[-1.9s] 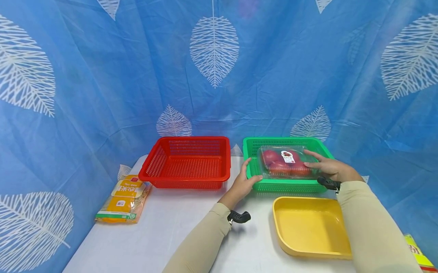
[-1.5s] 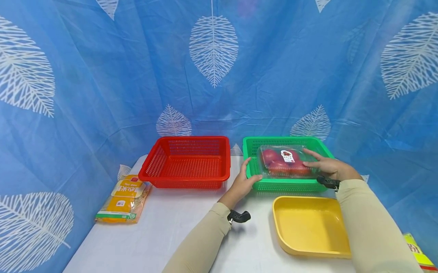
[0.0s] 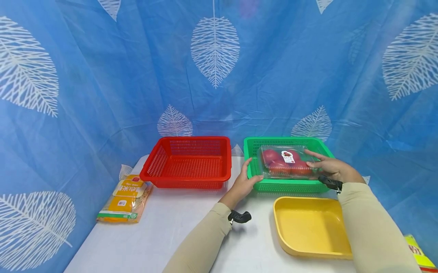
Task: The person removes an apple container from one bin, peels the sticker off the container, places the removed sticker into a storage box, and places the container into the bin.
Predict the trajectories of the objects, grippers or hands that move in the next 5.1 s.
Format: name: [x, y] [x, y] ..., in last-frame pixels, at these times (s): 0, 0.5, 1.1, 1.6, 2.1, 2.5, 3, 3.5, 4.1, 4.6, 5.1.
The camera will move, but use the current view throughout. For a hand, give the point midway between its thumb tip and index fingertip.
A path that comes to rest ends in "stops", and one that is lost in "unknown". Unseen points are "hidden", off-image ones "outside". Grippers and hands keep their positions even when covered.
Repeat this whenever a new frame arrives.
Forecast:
clear plastic container of red apples: [285, 162] [286, 161] [287, 160] [287, 158] [286, 157] [287, 156] [285, 156] [287, 155] stops
right hand: [309, 158] [308, 158] [310, 156] [310, 155] [310, 153] [311, 152] [311, 151] [313, 150] stops

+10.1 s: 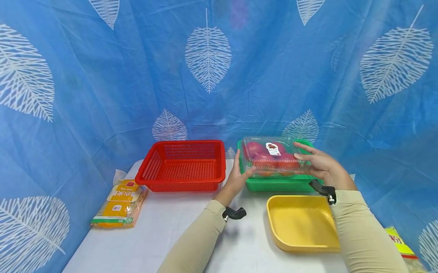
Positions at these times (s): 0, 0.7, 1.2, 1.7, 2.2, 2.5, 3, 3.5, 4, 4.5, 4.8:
left hand: [248, 157] [247, 148] [250, 144] [250, 142] [247, 146] stops

